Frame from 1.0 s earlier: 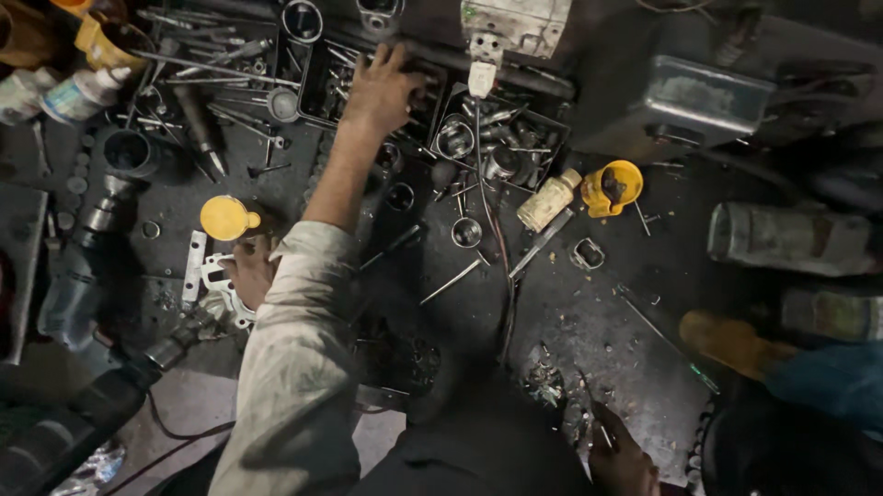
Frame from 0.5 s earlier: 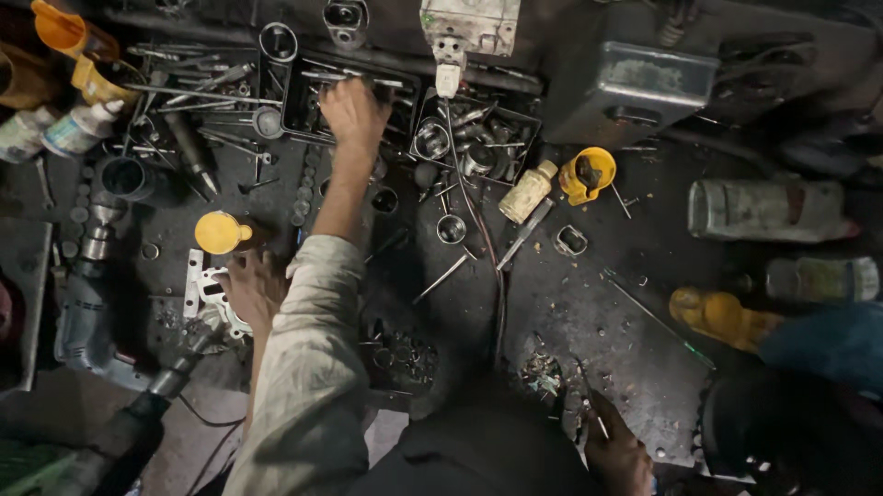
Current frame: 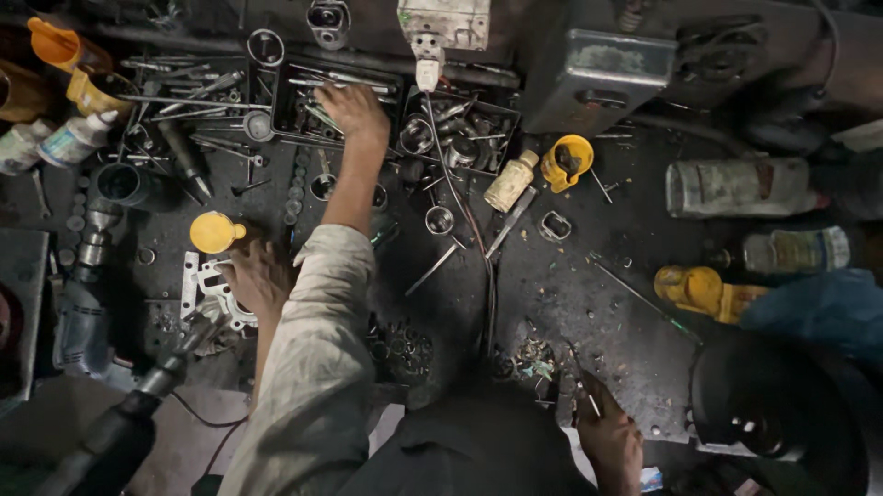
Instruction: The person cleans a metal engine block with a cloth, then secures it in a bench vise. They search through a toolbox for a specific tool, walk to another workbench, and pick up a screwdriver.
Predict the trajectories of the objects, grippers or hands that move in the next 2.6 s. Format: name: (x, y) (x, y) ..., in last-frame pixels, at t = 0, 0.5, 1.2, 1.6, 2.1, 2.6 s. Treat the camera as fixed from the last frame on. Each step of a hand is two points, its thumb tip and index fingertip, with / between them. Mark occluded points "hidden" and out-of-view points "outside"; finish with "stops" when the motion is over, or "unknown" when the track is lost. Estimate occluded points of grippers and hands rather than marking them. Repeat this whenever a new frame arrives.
metal T-handle tool with thin tip: (589, 394) (591, 395) (608, 362) outside outside outside
small round toothed metal cutter: hidden hidden (434, 318) outside outside outside
left hand: (375, 107)/(353, 71) (375, 97)/(350, 92) (381, 323)/(432, 274) outside/(437, 445) outside outside
right hand: (582, 395)/(589, 373) (581, 394)/(590, 375) (607, 386)/(606, 350) outside/(549, 495) outside outside

